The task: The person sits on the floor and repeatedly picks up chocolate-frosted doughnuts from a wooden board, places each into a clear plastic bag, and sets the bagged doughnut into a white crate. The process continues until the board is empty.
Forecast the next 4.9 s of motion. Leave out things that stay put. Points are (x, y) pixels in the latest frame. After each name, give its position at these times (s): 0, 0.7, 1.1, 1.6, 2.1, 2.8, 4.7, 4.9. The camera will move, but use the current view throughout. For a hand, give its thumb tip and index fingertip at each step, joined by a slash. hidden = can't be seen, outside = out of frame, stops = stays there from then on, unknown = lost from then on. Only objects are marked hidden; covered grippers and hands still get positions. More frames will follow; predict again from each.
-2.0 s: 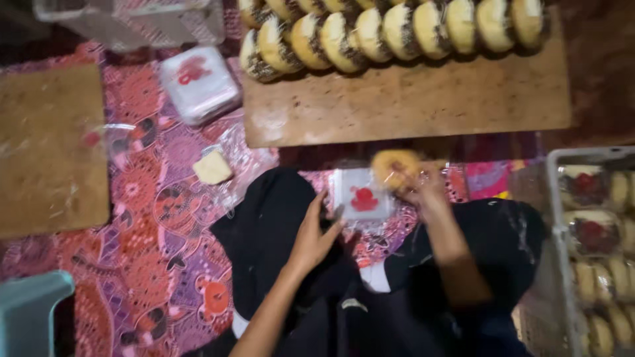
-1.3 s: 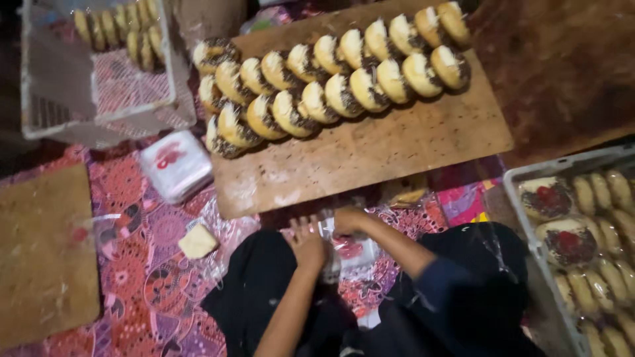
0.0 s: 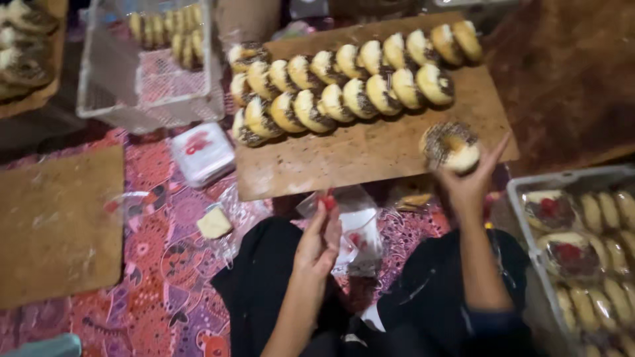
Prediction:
chocolate-frosted doughnut: (450, 148) (381, 243) (364, 232) (376, 269) (368, 314) (285, 248) (405, 196) (405, 196)
clear plastic bag with red logo: (328, 204) (359, 227) (360, 232) (375, 277) (366, 323) (278, 248) (405, 196) (405, 196)
clear plastic bag with red logo: (355, 241) (355, 241) (355, 241) (355, 241) (355, 241) hidden (280, 234) (293, 234)
left hand: (316, 208)/(324, 201) (350, 232)/(364, 220) (354, 237)/(356, 224) (363, 277)/(337, 231) (349, 328)/(360, 318) (251, 264)/(253, 262) (268, 229)/(281, 225) (274, 230)/(288, 222)
right hand: (430, 173)/(505, 143) (374, 278)/(452, 224) (373, 271)/(415, 217) (386, 252)/(384, 248) (411, 263)/(415, 243) (303, 232)/(294, 237) (424, 100)/(451, 94) (426, 94)/(481, 72)

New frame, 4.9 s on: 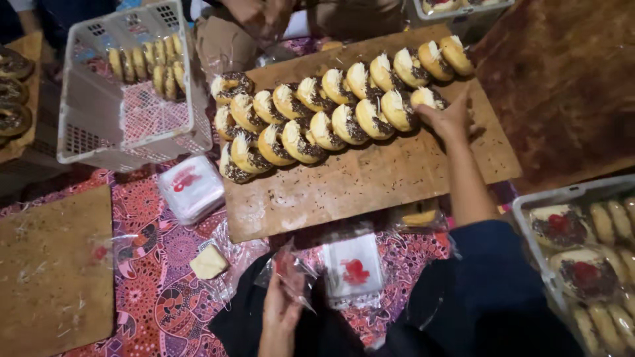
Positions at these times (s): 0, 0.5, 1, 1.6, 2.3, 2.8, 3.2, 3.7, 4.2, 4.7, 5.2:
bagged doughnut: hidden hidden hidden hidden hidden hidden hidden hidden hidden (402, 221) (520, 297)
chocolate-frosted doughnut: (419, 216) (419, 216) (419, 216) (419, 216) (419, 216) (419, 216) (419, 216) (427, 259) (438, 318) hidden hidden
chocolate-frosted doughnut: (427, 102) (434, 168) (357, 280) (354, 253) (375, 337) (308, 356) (266, 328) (405, 230) (447, 296) (578, 214) (581, 219)
clear plastic bag with red logo: (419, 216) (419, 216) (419, 216) (419, 216) (419, 216) (419, 216) (419, 216) (427, 259) (438, 318) hidden hidden
clear plastic bag with red logo: (291, 273) (304, 254) (318, 268) (350, 267) (371, 346) outside (262, 331) (405, 231) (451, 296) (580, 214) (583, 219)
left hand: (271, 265)/(285, 254) (281, 252)/(297, 239) (323, 270)/(336, 261) (325, 269)/(310, 265) outside (261, 336)/(274, 331) outside (380, 238)/(375, 233) (421, 286)/(427, 285) (401, 222)/(389, 224) (458, 263)/(477, 278)
right hand: (419, 113)/(474, 87) (410, 190)/(479, 165) (356, 301)/(392, 239) (370, 241)/(382, 208) (365, 296)/(361, 268) (317, 304)/(307, 306) (291, 320)/(297, 322) (407, 234)/(417, 222) (494, 337)/(482, 304) (595, 201)/(593, 203) (544, 303)/(547, 270)

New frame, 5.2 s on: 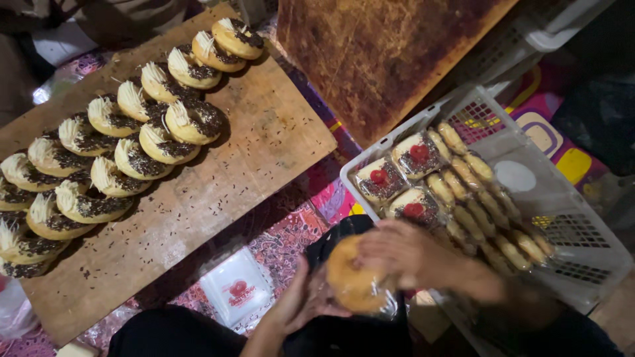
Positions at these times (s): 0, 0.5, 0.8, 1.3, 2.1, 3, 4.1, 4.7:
bagged doughnut: (359, 275) (463, 126) (439, 130) stops
chocolate-frosted doughnut: (195, 121) (195, 121) (195, 121) (195, 121) (195, 121) (220, 258) outside outside
clear plastic bag with red logo: (237, 290) (237, 290) (237, 290) (237, 290) outside (142, 329) outside outside
left hand: (305, 261)/(335, 260) (240, 309)/(258, 301) (204, 339)/(216, 324) (218, 322)/(187, 295) outside/(112, 338) (120, 331)/(142, 302) outside/(157, 337) outside
right hand: (382, 268)/(367, 243) (465, 123)/(477, 120) (428, 171)/(437, 171) (259, 280)/(251, 264) (157, 243)/(156, 226) (205, 296)/(260, 222) outside outside

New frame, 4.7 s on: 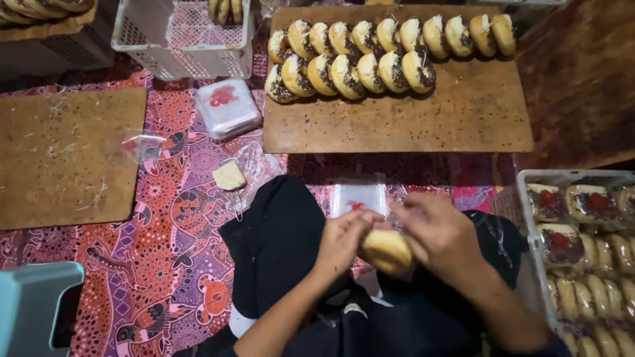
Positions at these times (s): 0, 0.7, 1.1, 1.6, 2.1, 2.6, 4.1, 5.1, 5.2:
chocolate-frosted doughnut: (386, 250) (350, 257) (283, 217) (392, 188) (415, 185) stops
chocolate-frosted doughnut: (418, 71) (418, 71) (418, 71) (418, 71) (418, 71) (418, 71) (378, 184) (382, 284) (364, 267)
clear plastic bag with red logo: (386, 248) (350, 265) (284, 218) (392, 189) (414, 185) stops
clear plastic bag with red logo: (357, 202) (357, 202) (357, 202) (357, 202) (355, 211) (293, 183) (384, 180) (385, 283) (366, 266)
left hand: (373, 221)/(384, 225) (327, 217)/(341, 210) (260, 229)/(259, 231) (336, 220)/(327, 199) (340, 213)/(335, 185) (281, 174)/(296, 172) (372, 188)/(365, 173) (376, 273)/(384, 272) (388, 285)/(396, 282)
right hand: (405, 231)/(396, 214) (356, 240)/(348, 226) (311, 210)/(311, 211) (396, 183)/(408, 180) (342, 203)/(349, 201) (401, 93)/(422, 83) (387, 216)/(447, 170) (469, 238)/(459, 202) (432, 277)/(415, 226)

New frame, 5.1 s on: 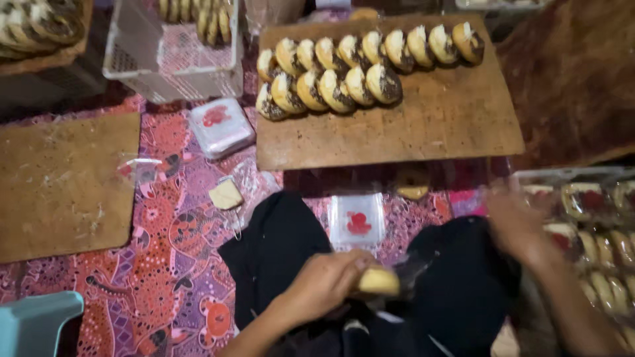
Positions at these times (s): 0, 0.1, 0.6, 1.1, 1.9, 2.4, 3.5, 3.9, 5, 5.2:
chocolate-frosted doughnut: (377, 282) (360, 267) (293, 212) (304, 234) (413, 170) stops
chocolate-frosted doughnut: (383, 84) (383, 84) (383, 84) (383, 84) (383, 84) (383, 84) (381, 198) (374, 196) (362, 276) (360, 290)
clear plastic bag with red logo: (379, 281) (360, 265) (290, 210) (304, 233) (413, 170) stops
clear plastic bag with red logo: (357, 222) (357, 222) (357, 222) (357, 222) (350, 214) (313, 196) (331, 176) (362, 181) (360, 274) (359, 291)
left hand: (370, 272)/(379, 270) (382, 283)/(390, 279) (268, 215)/(271, 213) (287, 245)/(286, 236) (336, 222)/(329, 186) (301, 191)/(316, 196) (313, 172)/(325, 165) (352, 188)/(359, 178) (381, 308)/(393, 304) (376, 282)/(387, 277)
right hand: (460, 229)/(448, 195) (426, 271)/(406, 222) (316, 196)/(308, 197) (331, 224)/(331, 212) (339, 200)/(347, 193) (346, 198)/(340, 179) (372, 216)/(429, 159) (368, 219)/(436, 167) (438, 280)/(419, 234) (370, 306)/(359, 280)

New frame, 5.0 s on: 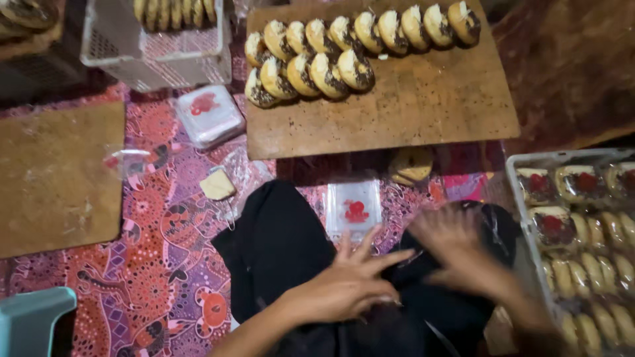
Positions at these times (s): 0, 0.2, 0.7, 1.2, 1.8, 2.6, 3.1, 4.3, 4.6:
chocolate-frosted doughnut: (362, 266) (361, 279) (284, 223) (317, 224) (427, 168) stops
chocolate-frosted doughnut: (355, 70) (355, 70) (355, 70) (355, 70) (355, 70) (355, 70) (398, 119) (386, 186) (397, 223)
clear plastic bag with red logo: (361, 263) (361, 279) (285, 223) (317, 224) (427, 168) stops
clear plastic bag with red logo: (354, 209) (354, 209) (354, 209) (354, 209) (356, 215) (278, 190) (260, 205) (386, 181) (396, 219)
left hand: (382, 293)/(393, 290) (376, 269)/(387, 264) (264, 235)/(262, 236) (296, 235)/(295, 227) (336, 210)/(336, 185) (267, 180)/(282, 174) (249, 199)/(265, 199) (377, 189)/(390, 185) (375, 208)/(378, 201)
right hand: (438, 268)/(419, 223) (370, 295)/(359, 269) (314, 219)/(312, 219) (339, 217)/(341, 200) (338, 200)/(345, 195) (355, 101)/(377, 87) (390, 145)/(432, 99) (399, 217)/(461, 178) (415, 206)/(414, 193)

